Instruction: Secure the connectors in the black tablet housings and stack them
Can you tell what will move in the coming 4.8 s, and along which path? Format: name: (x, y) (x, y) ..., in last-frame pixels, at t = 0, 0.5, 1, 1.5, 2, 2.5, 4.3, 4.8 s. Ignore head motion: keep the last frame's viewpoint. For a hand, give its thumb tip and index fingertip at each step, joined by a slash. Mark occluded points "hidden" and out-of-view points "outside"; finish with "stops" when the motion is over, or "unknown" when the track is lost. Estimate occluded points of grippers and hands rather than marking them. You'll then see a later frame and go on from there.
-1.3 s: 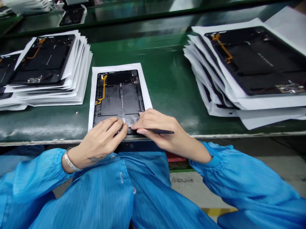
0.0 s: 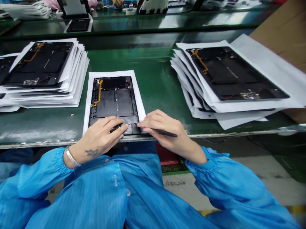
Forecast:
black pointed pry tool: (160, 132) (152, 125) (148, 129) (157, 117) (157, 118) (158, 118) hidden hidden
stack of black tablet housings with white sheets: (46, 70) (46, 70) (46, 70) (46, 70) (46, 70) (46, 70) (50, 77) (51, 72)
left hand: (122, 133)/(128, 126) (117, 134)/(121, 129) (115, 133)/(122, 130) (115, 133)/(123, 131) (86, 100)/(85, 86) (91, 94)/(91, 96) (11, 86)/(25, 88) (17, 71)/(31, 76)
right hand: (143, 128)/(138, 128) (137, 126)/(131, 127) (133, 128)/(128, 130) (141, 117)/(137, 122) (142, 118)/(134, 121) (144, 118)/(135, 121) (66, 64)/(68, 68) (66, 64)/(68, 68)

